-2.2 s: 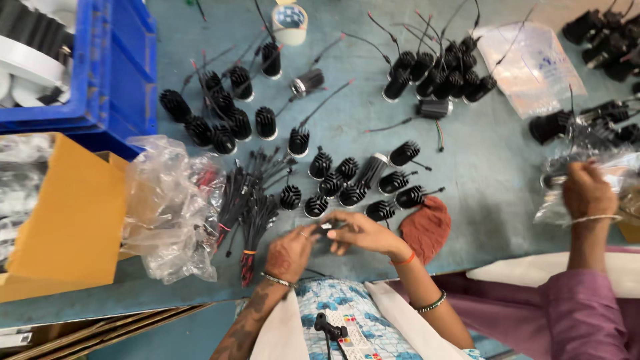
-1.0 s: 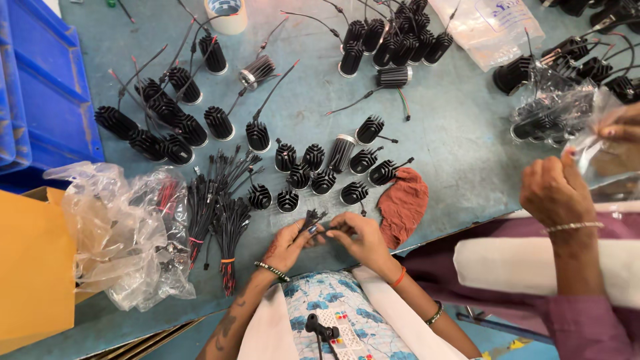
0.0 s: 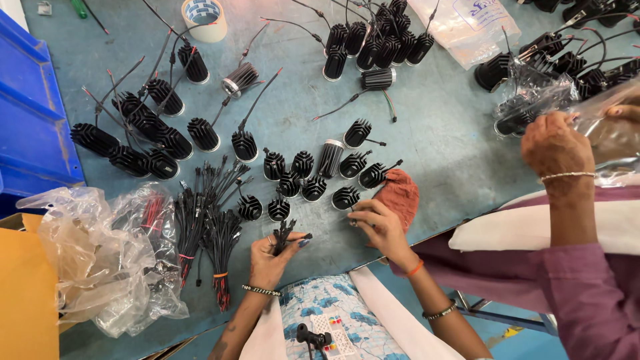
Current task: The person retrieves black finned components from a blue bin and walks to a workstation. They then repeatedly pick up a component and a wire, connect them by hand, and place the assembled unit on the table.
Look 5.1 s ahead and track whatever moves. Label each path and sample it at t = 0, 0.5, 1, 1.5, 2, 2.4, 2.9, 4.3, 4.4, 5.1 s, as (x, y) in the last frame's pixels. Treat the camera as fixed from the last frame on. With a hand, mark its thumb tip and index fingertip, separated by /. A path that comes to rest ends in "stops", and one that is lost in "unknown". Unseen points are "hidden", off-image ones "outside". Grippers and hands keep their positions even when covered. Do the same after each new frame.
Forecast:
bunch of black connector wires: (282, 236) (298, 234) (296, 237) (297, 242) (299, 244) (237, 229) (254, 235) (248, 238) stops
black finned component: (345, 197) (334, 223) (331, 225) (332, 225) (330, 226) (328, 229) (339, 227) stops
black finned component: (279, 209) (279, 209) (279, 209) (279, 209) (279, 209) (279, 209) (279, 211) (280, 220) (280, 220) (288, 223)
left hand: (300, 242)/(302, 235) (310, 244)/(312, 236) (307, 244)/(308, 237) (308, 247)/(307, 239) (310, 248)/(304, 246) (250, 229)/(250, 222) (263, 232)/(272, 223) (263, 233)/(261, 223) (263, 235)/(262, 223) (265, 239)/(263, 226)
right hand: (357, 225)/(350, 213) (333, 236)/(335, 229) (327, 242)/(326, 233) (326, 245)/(321, 236) (323, 250)/(320, 241) (322, 259)/(317, 247) (276, 202)/(273, 192) (283, 226)/(278, 219) (284, 224)/(280, 217) (283, 233)/(278, 222)

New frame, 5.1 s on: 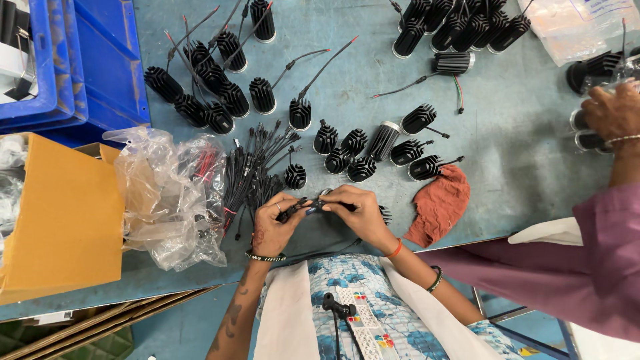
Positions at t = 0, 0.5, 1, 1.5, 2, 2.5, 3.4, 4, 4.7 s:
bunch of black connector wires: (290, 211) (291, 212) (288, 208) (292, 213) (296, 219) (300, 222) (260, 210) (285, 210) (275, 216)
black finned component: (330, 199) (330, 199) (331, 197) (325, 206) (327, 205) (325, 207) (327, 224) stops
left hand: (307, 211)/(308, 199) (306, 210)/(307, 201) (304, 208)/(305, 202) (306, 211)/(309, 219) (311, 214)/(311, 208) (308, 219)/(311, 210) (263, 207)/(271, 204) (296, 210)/(306, 209) (294, 207)/(293, 196)
right hand: (326, 208)/(323, 197) (326, 206)/(324, 198) (328, 205)/(328, 197) (328, 213)/(323, 204) (330, 213)/(325, 205) (326, 215)/(323, 211) (336, 206)/(333, 180) (321, 213)/(314, 189) (315, 170)/(309, 161)

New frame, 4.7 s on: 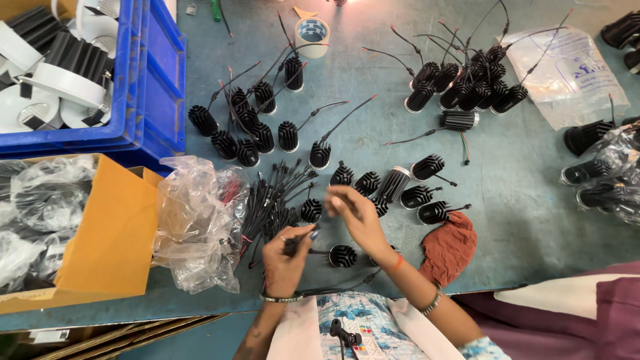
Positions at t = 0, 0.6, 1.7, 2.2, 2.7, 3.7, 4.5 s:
bunch of black connector wires: (294, 243) (267, 243) (270, 235) (272, 241) (281, 237) (257, 224) (314, 232)
black finned component: (311, 210) (311, 219) (323, 223) (324, 226) (329, 226) stops
left hand: (312, 236)/(312, 226) (287, 234)/(286, 222) (285, 228)/(288, 228) (289, 233)/(290, 232) (297, 232)/(296, 228) (274, 218)/(278, 201) (329, 232)/(334, 223)
right hand: (334, 204)/(329, 195) (302, 208)/(294, 191) (304, 226)/(298, 217) (307, 233)/(300, 226) (313, 232)/(308, 225) (330, 242)/(324, 214) (366, 218)/(367, 207)

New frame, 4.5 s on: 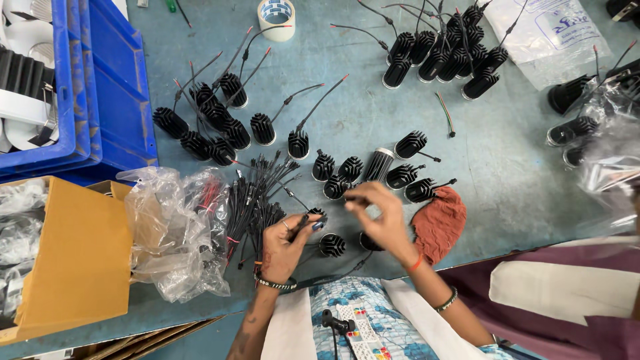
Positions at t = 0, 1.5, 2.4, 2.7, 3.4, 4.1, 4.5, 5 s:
bunch of black connector wires: (298, 227) (307, 263) (323, 226) (321, 222) (326, 219) stops
black finned component: hidden (359, 195) (363, 212) (363, 211) (363, 214) stops
left hand: (313, 225)/(317, 216) (316, 262)/(313, 251) (335, 232)/(332, 223) (332, 225)/(332, 217) (331, 220)/(333, 213) stops
right hand: (349, 207)/(348, 196) (358, 207)/(360, 181) (353, 212)/(358, 200) (353, 207)/(356, 200) (351, 218)/(347, 211) stops

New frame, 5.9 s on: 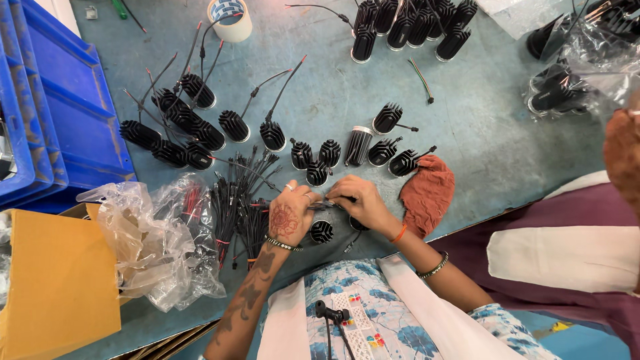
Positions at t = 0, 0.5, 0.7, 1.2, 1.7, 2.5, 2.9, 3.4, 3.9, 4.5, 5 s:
bunch of black connector wires: (314, 205) (315, 210) (290, 205) (306, 202) (313, 193) (335, 210) (343, 209) (359, 195) (358, 185) stops
black finned component: (403, 163) (403, 163) (403, 163) (403, 163) (403, 163) (383, 193) (382, 191) (383, 191) (385, 193) stops
left hand: (311, 208)/(318, 199) (312, 212)/(320, 202) (303, 208)/(302, 192) (311, 206)/(316, 198) (328, 192)/(335, 178) (355, 210)/(358, 201) (364, 209)/(363, 198) (368, 195)/(373, 189) (363, 190)/(371, 184) stops
right hand: (333, 203)/(331, 197) (333, 208)/(330, 202) (333, 204)/(329, 192) (326, 200)/(323, 189) (406, 169)/(438, 145) (404, 201)/(410, 187) (397, 192)/(398, 184) (391, 193)/(391, 183) (380, 198)/(379, 188) stops

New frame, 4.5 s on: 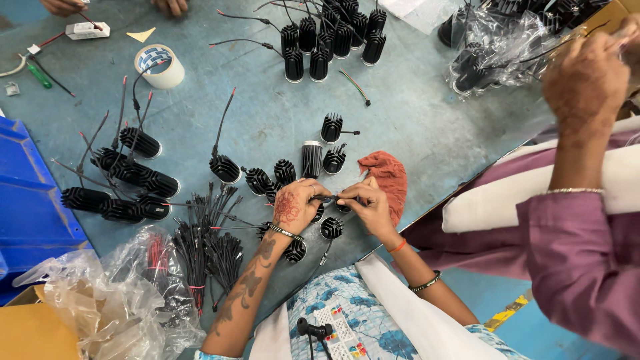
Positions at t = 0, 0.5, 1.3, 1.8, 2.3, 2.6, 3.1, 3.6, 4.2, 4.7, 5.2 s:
bunch of black connector wires: (319, 198) (315, 199) (225, 164) (240, 197) (249, 214) (251, 216) (252, 213) (251, 214) (254, 217) stops
left hand: (320, 201)/(328, 195) (325, 200)/(327, 195) (244, 161)/(241, 145) (249, 189)/(256, 179) (263, 205)/(263, 194) (267, 212)/(266, 200) stops
right hand: (340, 202)/(340, 196) (341, 201)/(338, 196) (349, 189)/(347, 184) (300, 196)/(294, 185) (290, 195)/(280, 187) (289, 193)/(283, 185) (286, 186)/(284, 179) (283, 193)/(278, 186) (282, 203)/(287, 193) (280, 210)/(281, 200) (281, 207)/(285, 199)

